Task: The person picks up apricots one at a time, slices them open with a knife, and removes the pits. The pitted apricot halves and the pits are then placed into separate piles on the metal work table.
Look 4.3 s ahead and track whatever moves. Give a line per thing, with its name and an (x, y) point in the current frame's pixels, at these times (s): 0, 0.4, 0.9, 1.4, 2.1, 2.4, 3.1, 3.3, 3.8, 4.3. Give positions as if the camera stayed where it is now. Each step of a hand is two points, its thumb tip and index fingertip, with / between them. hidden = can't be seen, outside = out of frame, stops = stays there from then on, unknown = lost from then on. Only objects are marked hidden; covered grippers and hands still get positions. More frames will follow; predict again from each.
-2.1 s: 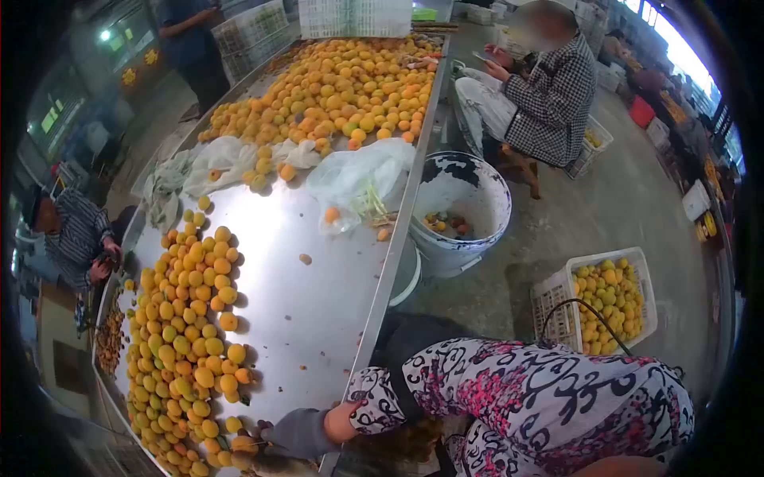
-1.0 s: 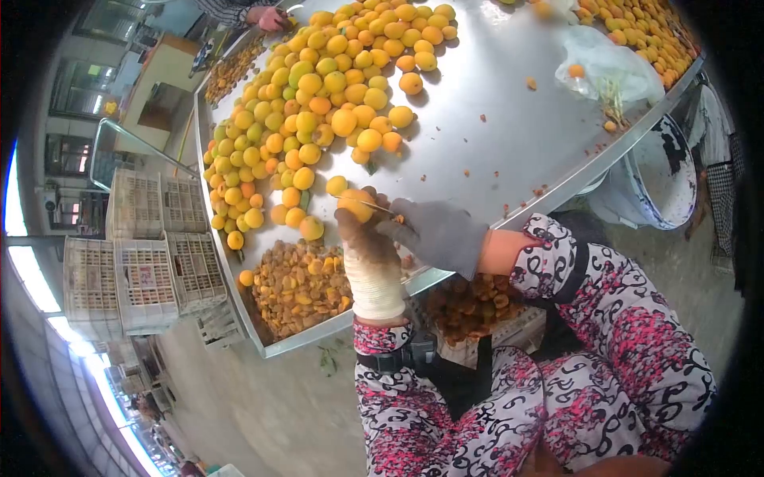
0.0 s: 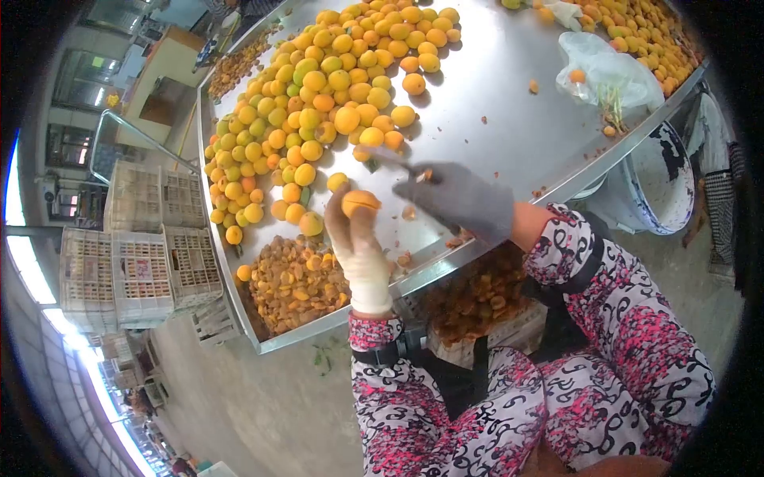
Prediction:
curved knife with red handle: (414, 172) (414, 165) (414, 178) (405, 159) (423, 146) (421, 151) (444, 104) (451, 103) (439, 118) (441, 115)
yellow-orange apricot: (359, 205) (404, 208) hidden hidden (422, 186) (421, 190) (414, 212) (420, 210) (421, 218) (428, 228)
left hand: (363, 206)/(343, 189) (404, 213)/(383, 185) (418, 223)/(416, 198) (390, 203)/(408, 192) (373, 213)/(393, 190) (445, 251)/(448, 229) (403, 202)/(423, 196) (408, 197)/(427, 190) (438, 228)/(406, 195) (435, 228)/(428, 202)
right hand: (396, 193)/(405, 198) (385, 172)/(393, 176) (408, 188)/(425, 180) (394, 187)/(403, 182) (410, 164)/(414, 175) (409, 169)/(410, 180) (419, 108)/(408, 115) (420, 102)/(410, 114) (397, 128)/(401, 134) (413, 119)/(416, 145)

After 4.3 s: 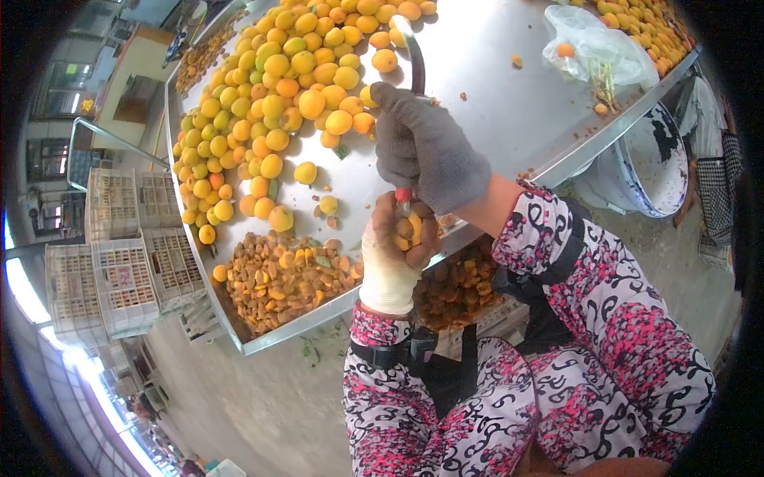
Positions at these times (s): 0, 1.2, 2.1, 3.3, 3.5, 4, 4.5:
curved knife with red handle: (417, 98) (381, 206) (392, 143) (371, 162) (371, 171) (383, 158) (381, 171)
yellow-orange apricot: (407, 229) (342, 218) hidden hidden hidden hidden hidden
left hand: (415, 229)/(405, 198) (350, 212)/(339, 193) (445, 215)/(426, 179) (284, 213)/(259, 206) (279, 202)/(262, 199) (241, 182)/(234, 187) (303, 168)/(280, 161)
right hand: (380, 105)/(385, 137) (384, 223)/(390, 203) (379, 170)/(389, 158) (362, 185)/(370, 183) (366, 189)/(375, 177) (374, 180)/(387, 170) (371, 190)/(386, 181)

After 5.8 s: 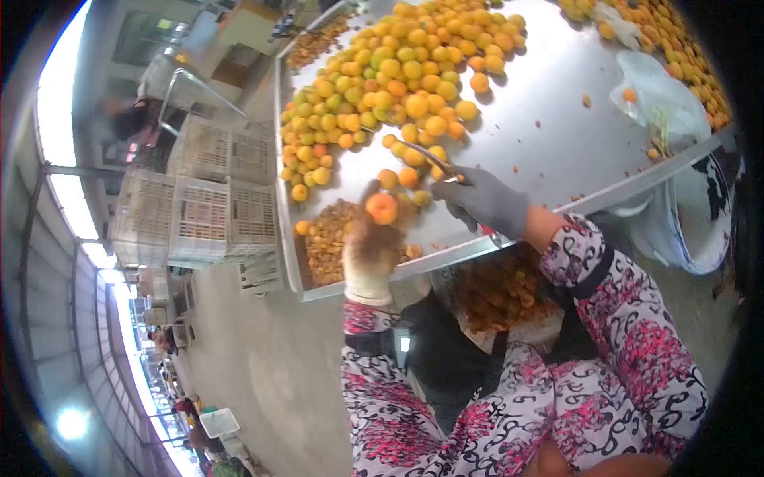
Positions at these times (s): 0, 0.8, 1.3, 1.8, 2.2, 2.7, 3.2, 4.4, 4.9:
curved knife with red handle: (449, 174) (463, 133) (449, 145) (443, 165) (448, 171) (448, 173) (450, 172) (460, 157) (461, 187)
deep orange apricot: (382, 209) (426, 181) (425, 193) (429, 192) (433, 192) (434, 193) (413, 184) (441, 186) (410, 183)
left hand: (362, 215)/(380, 189) (414, 186)/(424, 162) (400, 183)/(436, 177) (401, 178)/(440, 174) (408, 174)/(444, 175) (416, 180)/(440, 178) (386, 183)/(411, 160) (448, 200)/(441, 166) (422, 194)/(406, 164)
right hand: (440, 194)/(442, 201) (457, 137)/(458, 150) (446, 154)/(446, 167) (438, 171)/(443, 179) (437, 176)/(445, 178) (439, 176)/(450, 179) (437, 180)/(451, 180) (447, 170)/(447, 164) (450, 200)/(467, 193)

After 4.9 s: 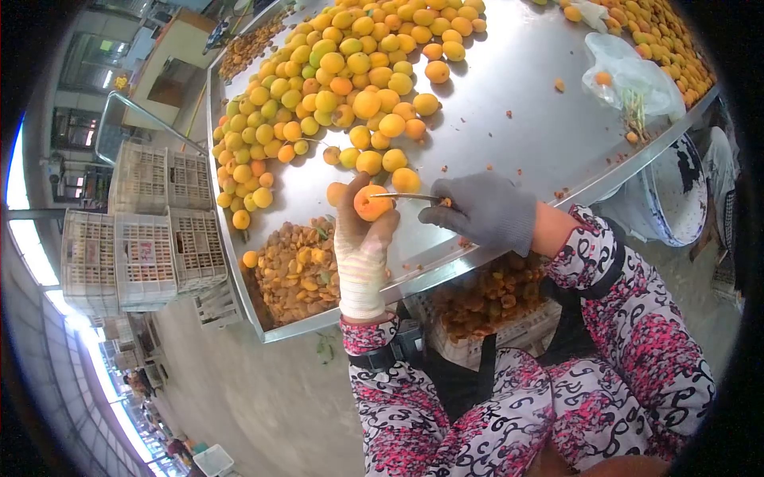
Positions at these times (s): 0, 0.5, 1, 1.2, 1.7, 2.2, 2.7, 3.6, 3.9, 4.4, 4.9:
curved knife with red handle: (437, 199) (428, 203) (416, 212) (415, 212) (419, 194) (423, 190) (422, 194) (417, 205) (432, 150) (425, 161) (445, 138)
deep orange apricot: (372, 203) (386, 195) (383, 201) (381, 202) (391, 195) (397, 191) (382, 188) (373, 194) (423, 198) (412, 205) (402, 211)
left hand: (391, 215)/(365, 178) (395, 207)/(382, 185) (392, 205)/(376, 173) (391, 201)/(380, 176) (395, 206)/(381, 172) (403, 201)/(390, 167) (362, 194)/(379, 174) (363, 196)/(369, 184) (423, 207)/(403, 178) (417, 188)/(412, 165) (378, 203)/(418, 182)
right hand: (427, 219)/(444, 206) (415, 217)/(431, 210) (408, 222)/(428, 213) (401, 226)/(416, 220) (407, 210)/(419, 203) (412, 206)/(424, 199) (411, 207)/(422, 204) (407, 218)/(418, 218) (406, 166)/(416, 173) (407, 166)/(419, 163) (429, 145)/(425, 176)

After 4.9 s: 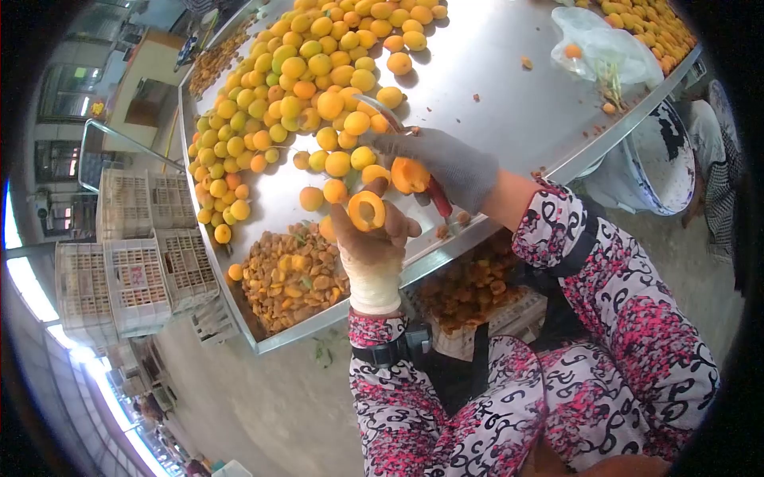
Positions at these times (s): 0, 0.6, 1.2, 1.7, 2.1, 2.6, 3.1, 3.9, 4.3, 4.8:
curved knife with red handle: (401, 131) (406, 115) (431, 109) (422, 115) (413, 127) (378, 192) (386, 200) (393, 150) (403, 142) (385, 161)
deep orange apricot: (366, 211) (377, 206) (410, 205) (412, 210) (411, 215) (376, 203) (383, 209) hidden hidden hidden
yellow apricot: (376, 176) (376, 176) (376, 176) (376, 176) (376, 176) (376, 176) (376, 176) (376, 176) (382, 174) (370, 199)
left hand: (339, 206)/(382, 179) (346, 199)/(387, 182) (387, 189)/(411, 190) (384, 193)/(411, 191) (405, 205)/(426, 193) (370, 192)/(377, 180) (389, 221)/(365, 191) (373, 203)/(349, 175) (396, 188)/(364, 158) (386, 212)/(353, 174)
right hand: (383, 141)/(387, 172) (381, 139)/(393, 170) (382, 115)/(390, 134) (374, 120)/(380, 143) (377, 145)/(393, 161) (383, 196)/(389, 186) (396, 219)/(401, 195) (383, 167)/(401, 161) (390, 161)/(409, 162) (377, 181)/(381, 198)

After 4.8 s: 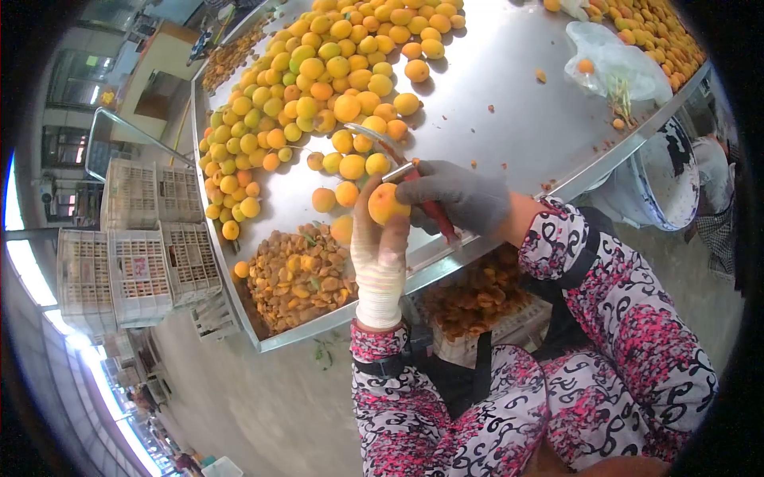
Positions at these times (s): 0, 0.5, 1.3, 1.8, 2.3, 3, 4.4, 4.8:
curved knife with red handle: (405, 167) (411, 166) (403, 202) (408, 184) (405, 215) (397, 216) (394, 213) (402, 196)
yellow apricot: (388, 204) (374, 219) (388, 235) (387, 227) (353, 220) (362, 202) (357, 203) (338, 213)
left hand: (403, 217)/(372, 179) (389, 232)/(366, 191) (396, 245)/(388, 212) (400, 231)/(381, 205) (352, 230)/(344, 195) (350, 210)/(368, 188) (330, 209)/(361, 193) (331, 212)/(330, 192)
right hand: (397, 187)/(397, 203) (400, 177)/(407, 187) (394, 211)/(412, 217) (409, 194)/(423, 190) (398, 230)/(409, 221) (386, 230)/(399, 224) (381, 233)/(379, 218) (384, 226)/(398, 223)

